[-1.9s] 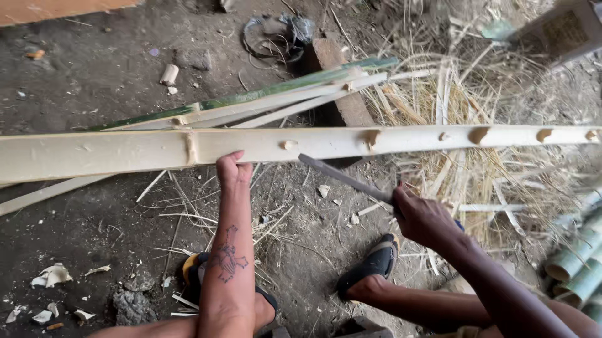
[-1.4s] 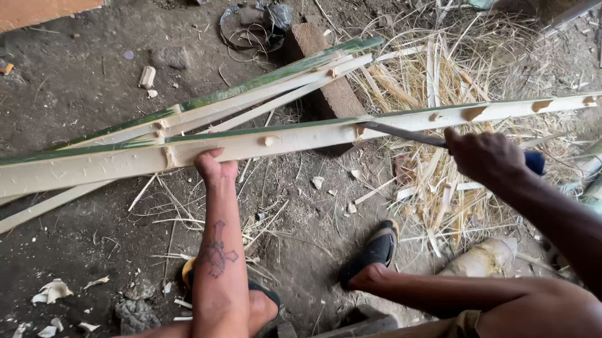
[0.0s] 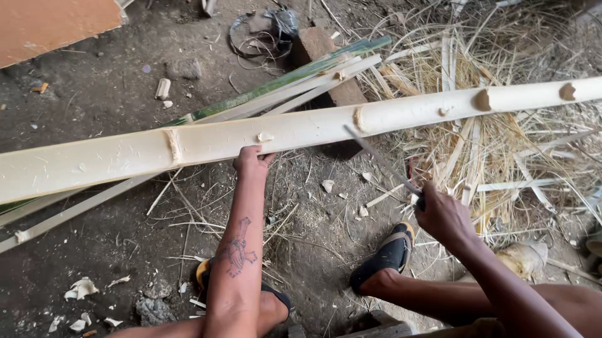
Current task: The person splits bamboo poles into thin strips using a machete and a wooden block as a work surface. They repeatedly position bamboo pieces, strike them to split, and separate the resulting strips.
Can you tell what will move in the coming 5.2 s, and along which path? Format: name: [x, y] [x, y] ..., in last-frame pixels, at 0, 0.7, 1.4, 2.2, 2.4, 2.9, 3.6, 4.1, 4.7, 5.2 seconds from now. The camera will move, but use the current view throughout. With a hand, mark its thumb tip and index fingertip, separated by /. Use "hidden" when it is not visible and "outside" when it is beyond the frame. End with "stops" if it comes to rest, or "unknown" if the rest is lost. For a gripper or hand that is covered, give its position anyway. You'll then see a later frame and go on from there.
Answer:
machete with blue handle: [406, 183] [412, 175] [412, 159] [409, 181] [405, 177] [411, 156] [435, 132] [408, 166] [400, 168] [424, 171]
wide split bamboo half-pole: [235, 139] [190, 158] [185, 167] [194, 174] [193, 169] [189, 155] [180, 179] [192, 159] [188, 173] [169, 191]
left hand: [260, 147]/[253, 145] [205, 163]/[197, 161] [213, 170]/[202, 161] [208, 168]/[201, 155] [202, 164]/[196, 148] [197, 155]/[194, 139] [191, 168]/[186, 151] [208, 162]/[198, 156] [232, 154]/[235, 152] [257, 174]/[261, 173]
right hand: [422, 205]/[430, 201] [419, 189]/[422, 178] [415, 181]/[421, 179] [431, 193]/[432, 183] [419, 193]/[421, 185] [435, 164]/[436, 156] [453, 129]/[462, 122] [414, 195]/[422, 190] [413, 195]/[423, 188] [417, 191]/[432, 186]

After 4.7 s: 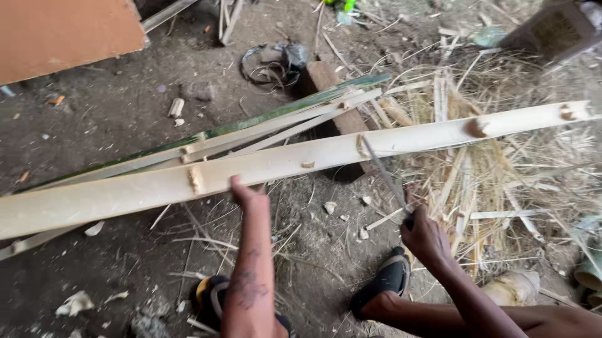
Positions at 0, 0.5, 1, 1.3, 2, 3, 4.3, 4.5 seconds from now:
machete with blue handle: [399, 199] [423, 203] [421, 187] [399, 188] [401, 187] [414, 171] [479, 135] [481, 177]
wide split bamboo half-pole: [194, 180] [174, 195] [198, 192] [136, 180] [140, 190] [130, 183] [134, 192] [130, 171]
left hand: [239, 167]/[242, 165] [260, 189]/[264, 188] [288, 189]/[292, 185] [187, 179]/[189, 179] [242, 182]/[236, 181] [237, 173]/[229, 173] [242, 167]/[236, 162] [237, 162]/[233, 162]
right hand: [410, 226]/[420, 221] [414, 223]/[429, 220] [405, 209]/[420, 211] [398, 216]/[413, 207] [394, 205]/[401, 198] [420, 185]/[420, 181] [463, 170]/[456, 164] [491, 185]/[490, 180]

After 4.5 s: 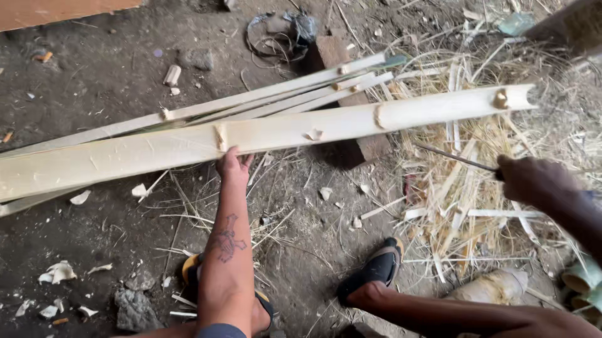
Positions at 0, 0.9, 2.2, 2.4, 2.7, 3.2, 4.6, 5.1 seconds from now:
machete with blue handle: [494, 170] [434, 206] stops
wide split bamboo half-pole: [127, 154] [232, 175] [82, 232] outside outside [96, 246] outside outside
thin green-backed bamboo strip: hidden hidden hidden hidden hidden hidden [185, 193] [112, 189]
left hand: [237, 148]/[233, 147] [323, 170]/[315, 167] [192, 238]/[186, 189] [98, 263]/[99, 208] [159, 219]/[160, 197] [269, 209]/[269, 201] [264, 184]/[254, 167] outside
right hand: [504, 182]/[504, 176] [370, 231]/[372, 230] [309, 206]/[294, 183] [259, 219]/[228, 203] [238, 239]/[227, 209] [373, 194]/[364, 184] [291, 179]/[278, 154] [277, 159]/[289, 164]

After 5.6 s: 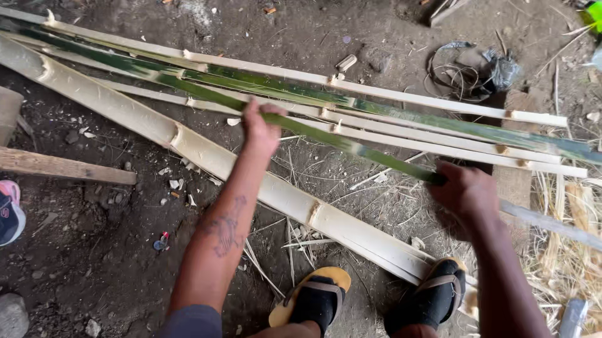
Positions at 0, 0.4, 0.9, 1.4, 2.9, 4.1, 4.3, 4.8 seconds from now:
wide split bamboo half-pole: [177, 137] [177, 137] [177, 137] [177, 137] [177, 137] [177, 137] [177, 137] [272, 167]
thin green-backed bamboo strip: [282, 122] [287, 112] [308, 105] [378, 134] stops
thin green-backed bamboo strip: hidden hidden hidden hidden [346, 144] [306, 118] [332, 122] [380, 124]
left hand: [251, 100]/[267, 105] [285, 103]/[293, 109] [301, 97]/[309, 115] [391, 237]/[393, 227] [358, 131]/[323, 99] [268, 92]/[280, 98] [301, 116]/[301, 128] [390, 244]/[393, 235]
right hand: [431, 180]/[434, 171] [444, 194]/[449, 193] [437, 171]/[448, 159] [482, 252]/[477, 241] [472, 166]/[472, 167] [441, 190]/[458, 193] [464, 176]/[476, 159] [505, 297]/[494, 274]

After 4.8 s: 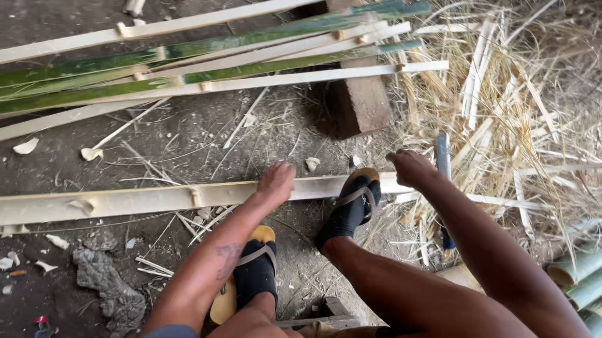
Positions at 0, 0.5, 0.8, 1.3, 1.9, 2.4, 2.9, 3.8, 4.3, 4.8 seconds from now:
wide split bamboo half-pole: [94, 204] [113, 209] [107, 218] outside outside outside outside [303, 183] [313, 198] [279, 234]
thin green-backed bamboo strip: hidden hidden hidden [189, 187] [104, 158] [93, 122] [171, 86] hidden hidden hidden
left hand: [292, 188]/[290, 178] [279, 195]/[282, 195] [281, 195]/[283, 193] [279, 167]/[274, 166] outside outside [253, 173]/[250, 159] [346, 171]/[345, 151] [448, 149]/[427, 139] [488, 13]/[450, 29]
right hand: [401, 175]/[387, 160] [394, 170]/[384, 167] [392, 165]/[385, 163] [377, 124]/[351, 90] [299, 108]/[307, 107] [301, 131]/[309, 112] [339, 123]/[340, 101] [412, 134]/[405, 135] [406, 158]/[411, 151] [437, 201]/[429, 202]

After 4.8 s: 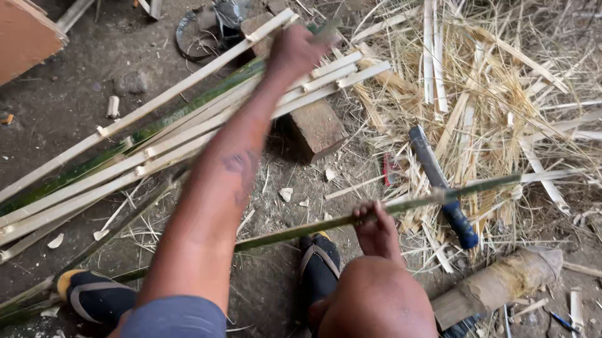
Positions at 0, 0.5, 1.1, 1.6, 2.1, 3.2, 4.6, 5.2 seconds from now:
wide split bamboo half-pole: [132, 272] [188, 230] [191, 232] [210, 212] [228, 242] [266, 216] [213, 208] [260, 200]
left hand: [334, 37]/[314, 58] [212, 254]/[183, 198] [340, 173]/[326, 137] [351, 158]/[331, 160] [270, 66]/[264, 92] [342, 200]/[327, 185] [333, 163]/[306, 165] [257, 211]/[254, 210]
right hand: [382, 203]/[375, 207] [460, 113]/[441, 99] [367, 152]/[359, 151] [404, 151]/[391, 147] [432, 217]/[403, 222] [419, 171]/[394, 160] [360, 180]/[357, 195] [325, 209]/[329, 198]

